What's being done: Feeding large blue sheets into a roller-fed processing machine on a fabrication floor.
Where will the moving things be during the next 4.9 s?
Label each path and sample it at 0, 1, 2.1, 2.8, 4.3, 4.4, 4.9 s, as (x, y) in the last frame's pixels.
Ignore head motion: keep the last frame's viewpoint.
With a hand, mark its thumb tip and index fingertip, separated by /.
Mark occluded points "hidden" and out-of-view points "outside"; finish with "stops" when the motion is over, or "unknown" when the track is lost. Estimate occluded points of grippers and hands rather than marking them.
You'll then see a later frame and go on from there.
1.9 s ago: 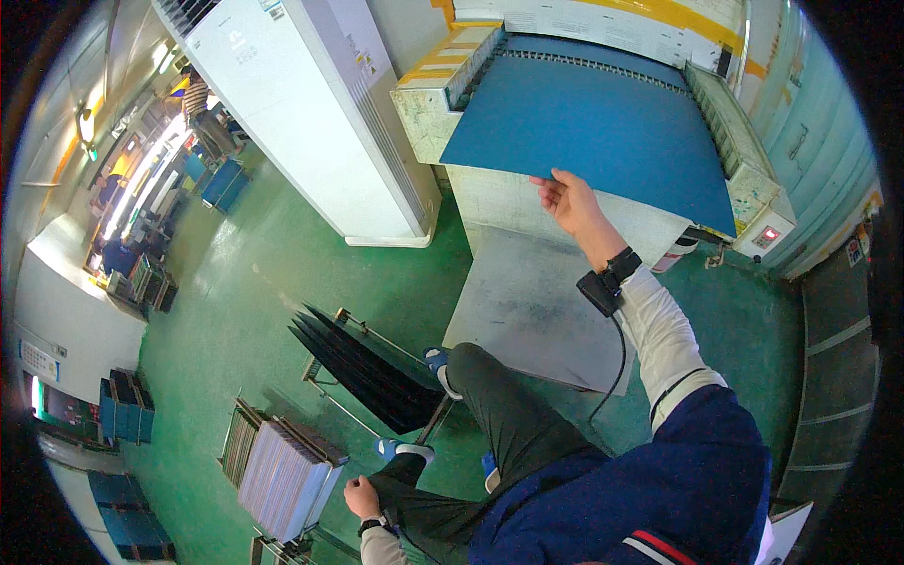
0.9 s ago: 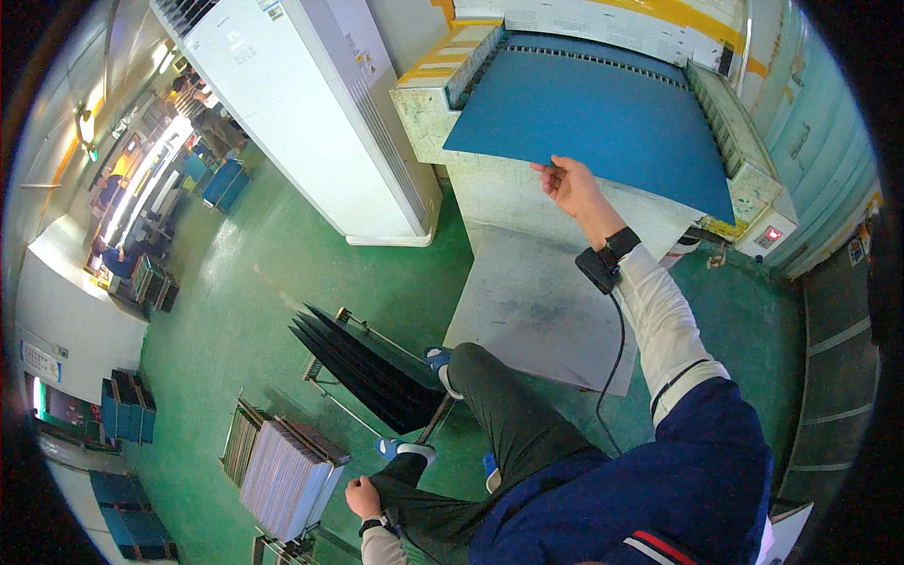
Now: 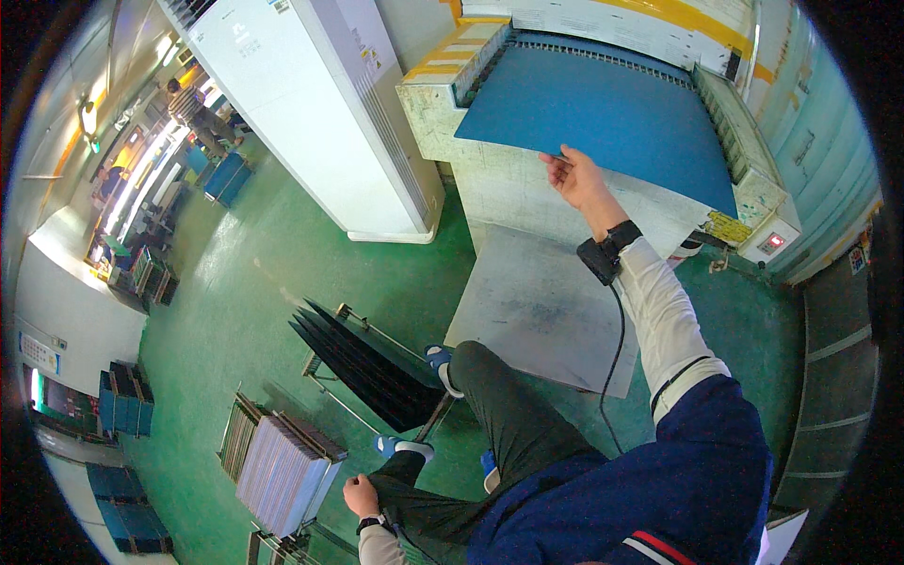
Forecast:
large blue sheet: (602, 110) hidden hidden (593, 89) stops
left hand: (360, 477)/(360, 481) (365, 477)/(365, 480) (366, 476)/(364, 480) (373, 479)/(355, 481) (380, 487)/(359, 488) stops
right hand: (561, 146)/(553, 154) (449, 334)/(450, 335) (448, 343)/(449, 338) (441, 371)/(442, 368) (460, 365)/(461, 364) stops

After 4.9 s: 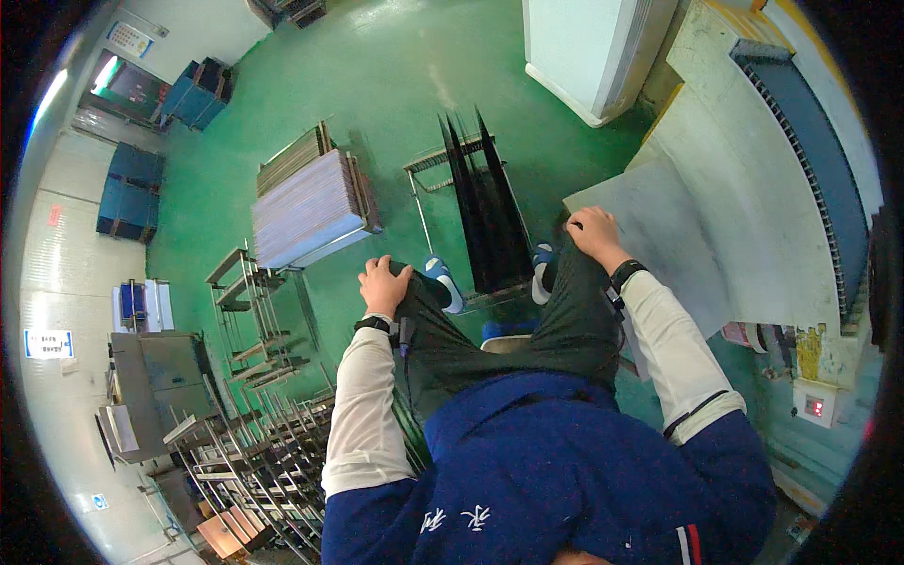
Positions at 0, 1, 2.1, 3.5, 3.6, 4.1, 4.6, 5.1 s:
large blue sheet: (469, 212) (469, 212) (480, 213) (585, 128) (606, 99) (808, 122) (828, 191) (815, 197)
right hand: (574, 225)/(574, 227) (460, 230)/(466, 223) (484, 219)/(492, 219) (716, 114)/(699, 118) (746, 148)/(727, 140) (795, 232)/(806, 207) (795, 249)/(798, 244) (776, 234)/(779, 231)

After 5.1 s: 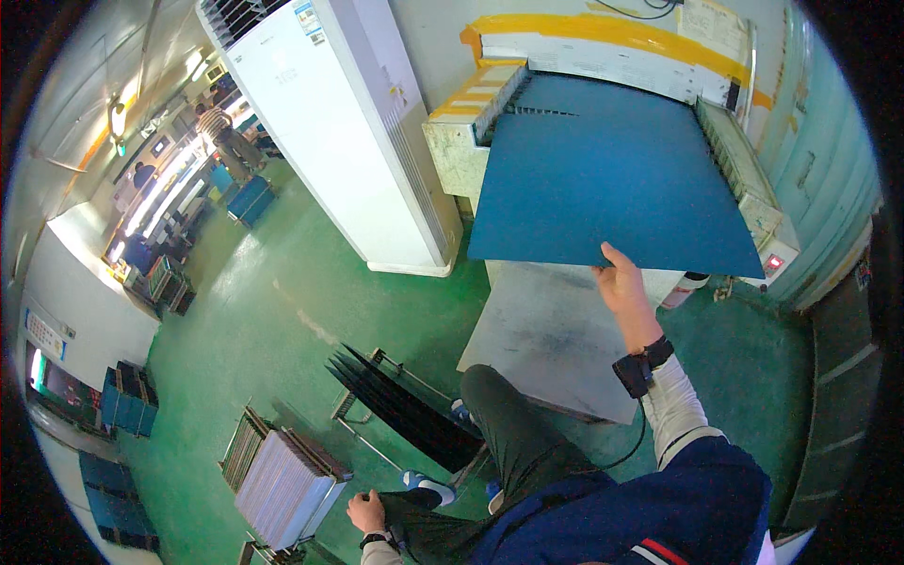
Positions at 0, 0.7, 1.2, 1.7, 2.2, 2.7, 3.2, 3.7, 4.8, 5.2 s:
large blue sheet: (607, 184) (603, 192) (606, 190) (607, 182) (609, 179) (609, 173) (609, 168) (606, 166) (608, 158) (607, 155)
right hand: (607, 246)/(608, 238) (579, 247)/(570, 254) (587, 241)/(578, 248) (586, 233)/(582, 240) (586, 228)/(581, 235) (588, 219)/(582, 229) (588, 214)/(582, 224) (585, 210)/(579, 218) (584, 200)/(578, 208) (585, 196)/(580, 204)

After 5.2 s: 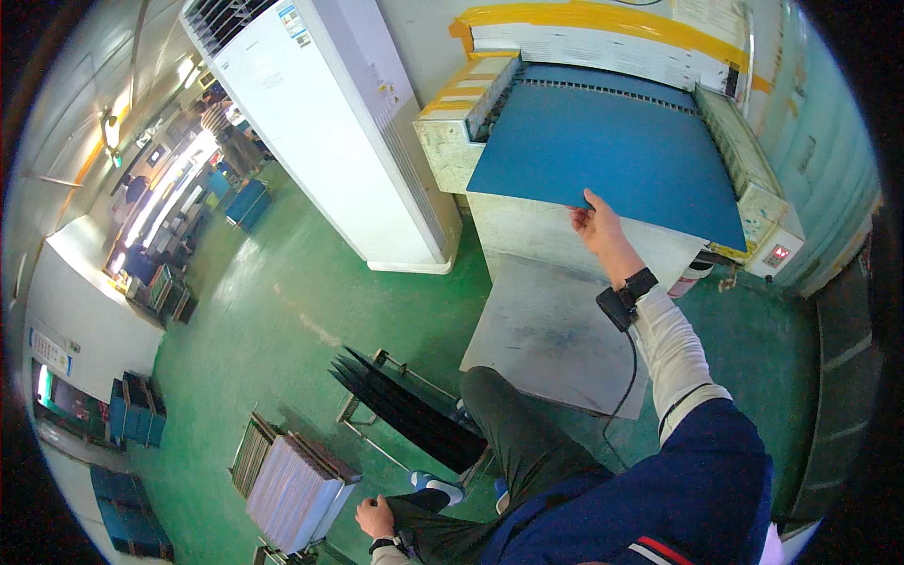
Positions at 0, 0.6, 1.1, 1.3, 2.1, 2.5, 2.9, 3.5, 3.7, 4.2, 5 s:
right hand: (585, 189)/(580, 198) (588, 183)/(582, 191) (564, 199)/(551, 216) (507, 269)/(499, 286) (465, 363)/(469, 360) (470, 357)/(474, 351) (463, 369)/(468, 363) stops

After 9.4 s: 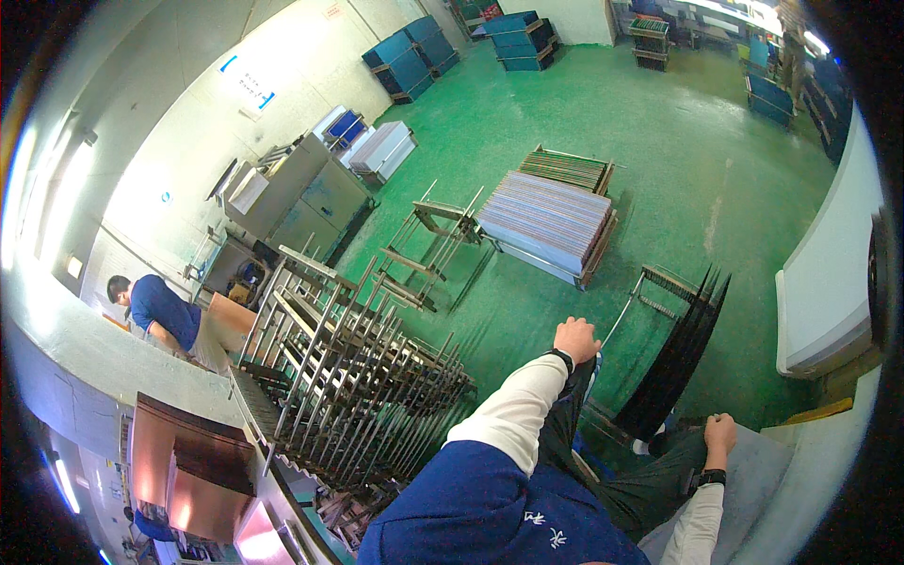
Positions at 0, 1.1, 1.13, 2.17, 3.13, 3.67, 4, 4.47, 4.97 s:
large blue sheet: hidden (666, 353) (666, 353) (662, 348) (661, 349) (666, 344) (681, 338) (744, 366) hidden
right hand: (713, 419)/(716, 422) (702, 406)/(704, 409) (699, 400)/(701, 403) (650, 350)/(666, 345) (649, 359)/(650, 365) (664, 355)/(665, 358) (692, 348)/(691, 352) (778, 401)/(775, 394) unknown

